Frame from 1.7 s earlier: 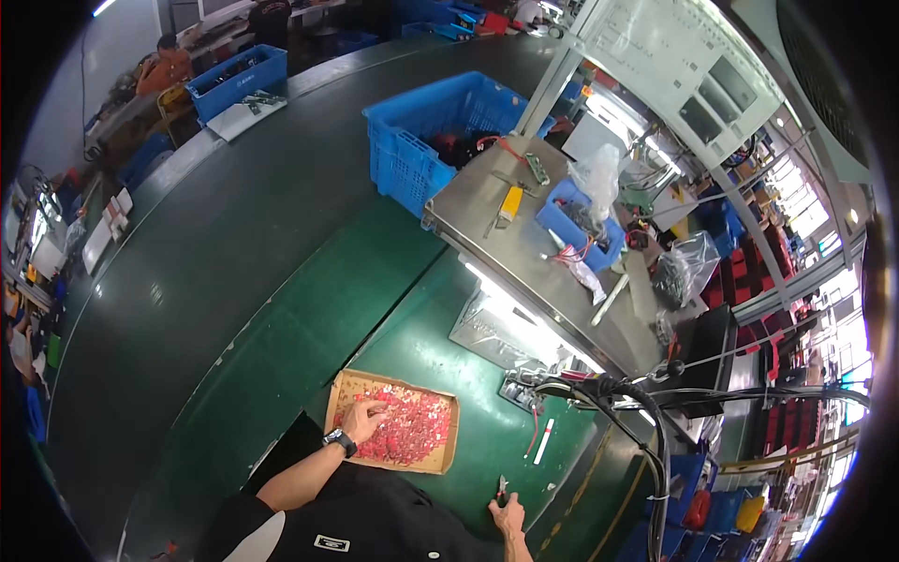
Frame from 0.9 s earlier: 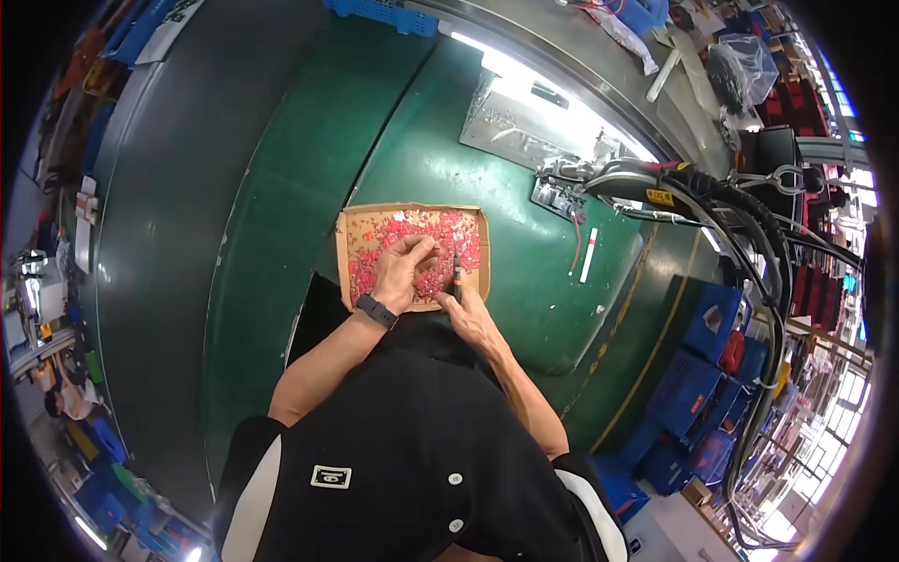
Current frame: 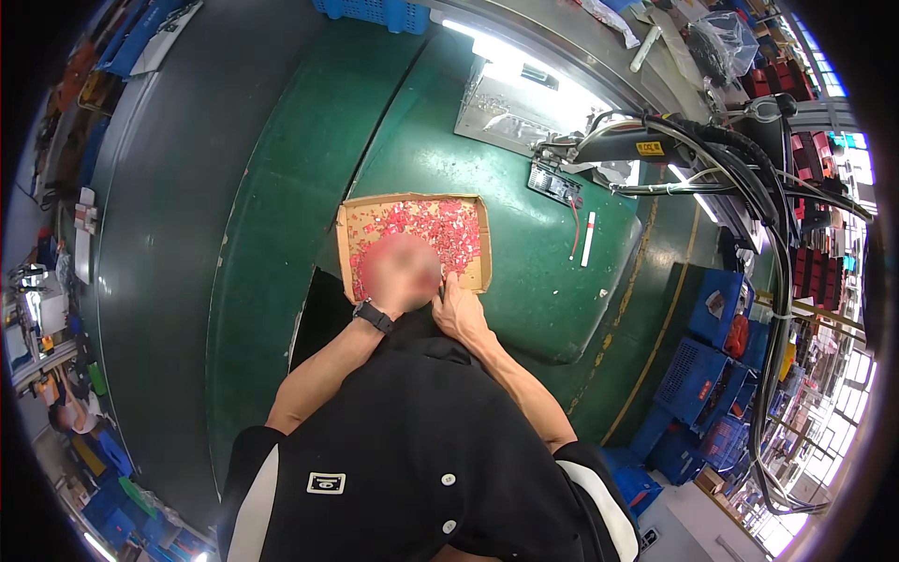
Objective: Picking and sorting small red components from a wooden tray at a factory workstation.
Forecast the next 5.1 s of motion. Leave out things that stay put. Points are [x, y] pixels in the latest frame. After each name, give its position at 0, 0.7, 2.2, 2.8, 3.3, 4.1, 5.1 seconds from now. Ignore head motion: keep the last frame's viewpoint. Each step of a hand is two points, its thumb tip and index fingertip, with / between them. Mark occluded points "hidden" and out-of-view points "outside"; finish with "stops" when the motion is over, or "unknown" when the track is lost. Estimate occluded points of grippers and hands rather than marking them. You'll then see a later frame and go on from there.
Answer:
small cutting pliers: [441, 285] [453, 281] [442, 275] [454, 281] [463, 286] [465, 296] [447, 276]
left hand: [423, 256]/[422, 254] [402, 227]/[397, 218] [419, 270]/[420, 266] [539, 312]/[541, 302] [598, 416]/[586, 394] [389, 226]/[382, 213] [426, 263]/[428, 267]
right hand: [430, 290]/[445, 286] [447, 296]/[456, 285] [448, 286]/[454, 277] [478, 305]/[486, 297] [471, 304]/[474, 296] [473, 309]/[477, 302] [447, 294]/[452, 279]

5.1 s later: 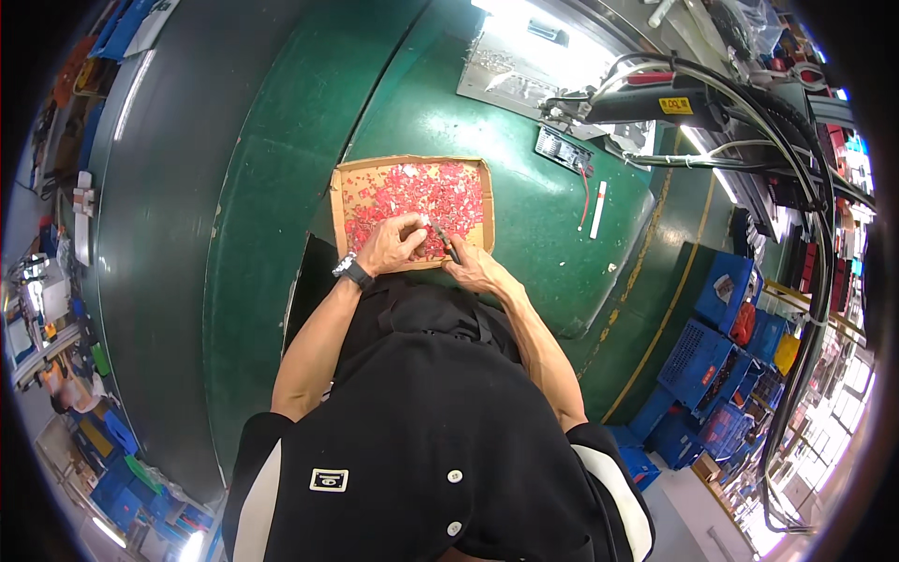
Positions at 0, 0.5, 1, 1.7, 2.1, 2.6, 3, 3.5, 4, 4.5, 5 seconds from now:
left hand: [424, 230]/[425, 234] [424, 231]/[420, 242] [415, 218]/[418, 229] [416, 216]/[422, 223] [421, 218]/[423, 224] [380, 194]/[377, 188] [397, 197]/[393, 198] [411, 210]/[409, 212] [412, 215]/[410, 216] [410, 210]/[412, 208] [375, 212]/[372, 201]
right hand: [446, 263]/[452, 246] [444, 265]/[452, 254] [445, 261]/[458, 252] [437, 259]/[444, 251] [441, 257]/[453, 250] [452, 259]/[464, 253] [441, 261]/[450, 250] [431, 257]/[443, 243] [435, 256]/[443, 247] [452, 250]/[469, 243] [457, 260]/[472, 253]

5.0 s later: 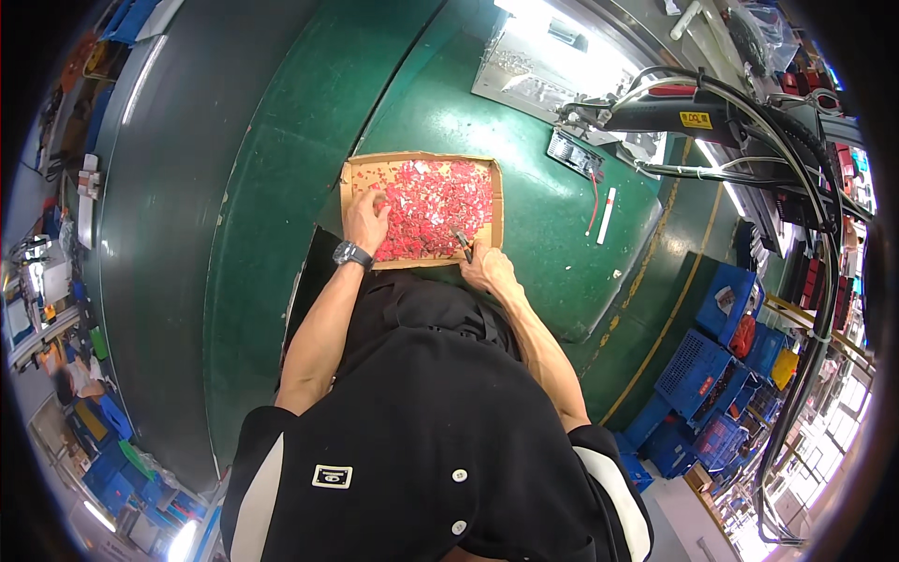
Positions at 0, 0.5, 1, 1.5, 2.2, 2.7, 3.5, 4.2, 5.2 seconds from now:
small cutting pliers: [465, 246] [467, 246] [519, 242] [517, 259] [541, 267] [495, 249] [484, 240] [520, 253] [512, 253]
small red component: hidden hidden [505, 198] [517, 193] [495, 211] [477, 226] [497, 207] [512, 193] [512, 193]
small red component: hidden hidden hidden hidden hidden hidden hidden [468, 182] [538, 192]
left hand: [384, 206]/[381, 195] [390, 191]/[389, 187] [501, 199]/[502, 198] [437, 209]/[434, 200] [517, 190]/[519, 185] [476, 226]/[476, 225] [455, 229]/[455, 231] [470, 187]/[469, 183] [471, 207]/[470, 198]
right hand: [464, 258]/[479, 252] [465, 262]/[480, 252] [503, 252]/[514, 256] [504, 267]/[512, 272] [525, 275]/[534, 279] [488, 262]/[503, 255] [487, 253]/[498, 244] [514, 267]/[523, 264] [506, 267]/[517, 264]

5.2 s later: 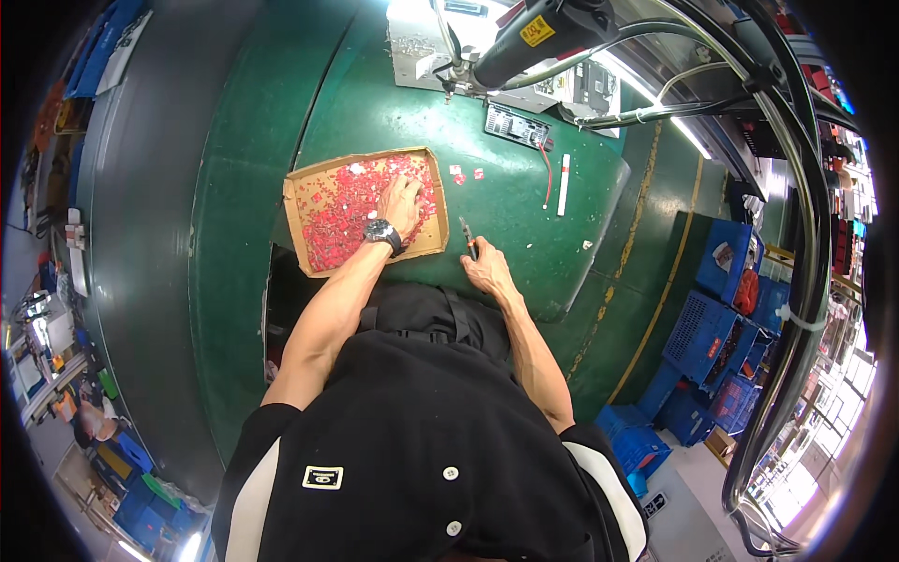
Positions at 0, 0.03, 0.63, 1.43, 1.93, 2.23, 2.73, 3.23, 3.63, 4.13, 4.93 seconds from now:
small cutting pliers: [469, 240] [469, 240] [442, 238] [470, 242] [464, 246] [468, 247] [489, 230] [484, 256] [474, 238] [441, 235] [439, 240]
left hand: [419, 201]/[417, 191] [419, 201]/[416, 191] [407, 214]/[408, 211] [426, 195]/[427, 186] [441, 186]/[444, 184] [433, 199]/[430, 193] [448, 189]/[453, 177] [462, 179]/[472, 168] [456, 199]/[455, 195] [416, 206]/[417, 203] [419, 187]/[418, 182]
right hand: [464, 255]/[477, 250] [463, 255]/[476, 250] [440, 254]/[452, 245] [460, 256]/[473, 251] [455, 259]/[467, 253] [458, 261]/[470, 254] [476, 243]/[487, 241] [472, 269]/[485, 266] [463, 251]/[476, 244] [435, 249]/[449, 243] [446, 256]/[455, 247]

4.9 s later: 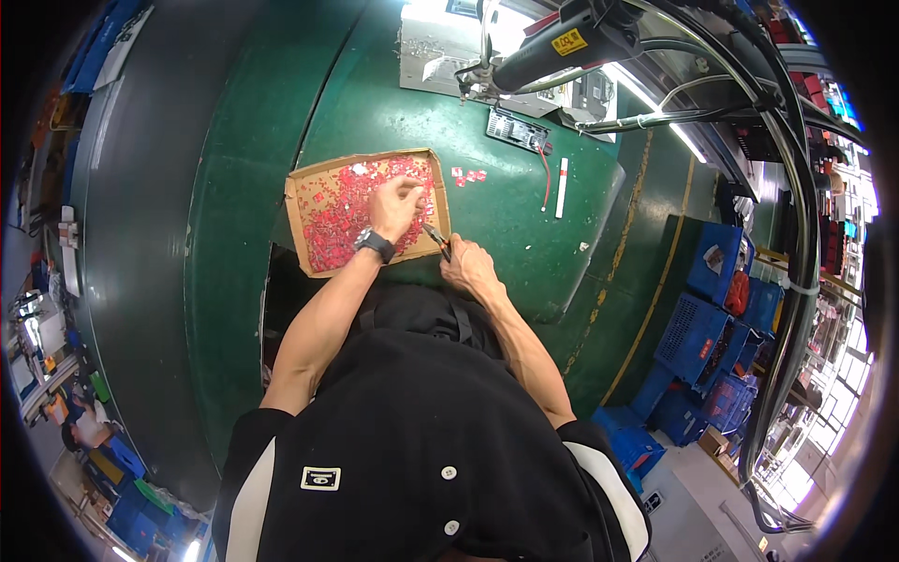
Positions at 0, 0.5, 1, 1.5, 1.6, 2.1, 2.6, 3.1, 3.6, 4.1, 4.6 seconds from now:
small cutting pliers: [440, 242] [473, 251] [460, 249] [463, 254] [466, 254] [461, 251] [457, 257] [457, 256] [433, 240] [442, 238] [471, 256]
left hand: [420, 188]/[419, 184] [430, 193]/[429, 186] [427, 211]/[431, 197] [445, 178]/[442, 174] [409, 168]/[409, 165] [407, 180]/[405, 174] [408, 187]/[408, 182] [443, 184]/[442, 187] [409, 224]/[406, 229] [395, 227]/[396, 235] [455, 196]/[459, 184]
right hand: [446, 257]/[455, 248] [470, 265]/[480, 259] [458, 261]/[468, 256] [461, 268]/[471, 261] [463, 268]/[471, 261] [459, 265]/[467, 256] [455, 270]/[463, 262] [452, 267]/[463, 260] [434, 255]/[446, 248] [453, 251]/[460, 237] [469, 271]/[480, 260]

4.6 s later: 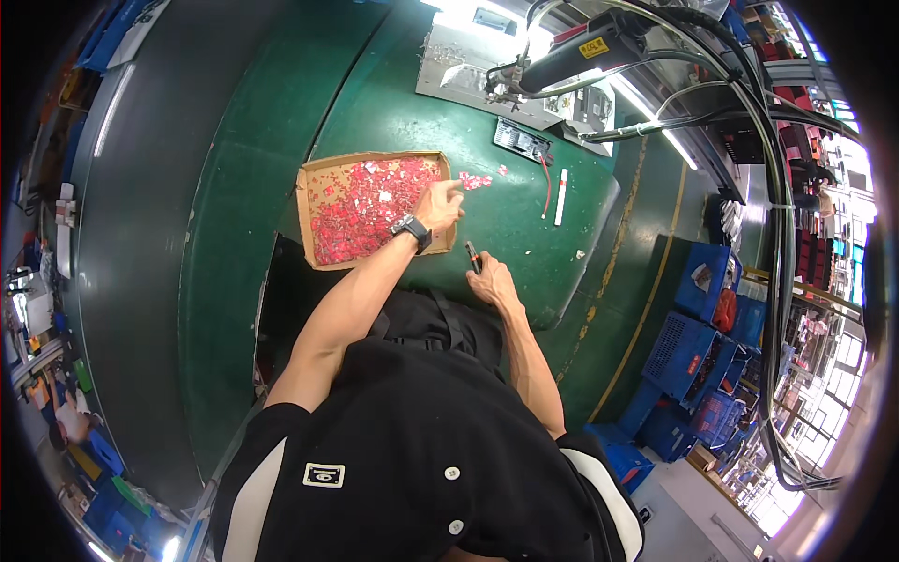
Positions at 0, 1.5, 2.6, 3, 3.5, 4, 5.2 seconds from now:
small cutting pliers: [473, 257] [450, 245] [468, 230] [493, 243] [468, 241] [458, 248] [432, 252]
left hand: [461, 197]/[465, 187] [384, 216]/[394, 207] [441, 202]/[441, 205] [442, 181]/[441, 172] [376, 236]/[374, 231] [408, 250]/[407, 244] [409, 240]/[406, 237]
right hand: [471, 271]/[481, 262] [450, 260]/[459, 255] [455, 242]/[464, 242] [478, 256]/[484, 256] [459, 256]/[469, 253] [450, 258]/[461, 255] [435, 269]/[445, 260]

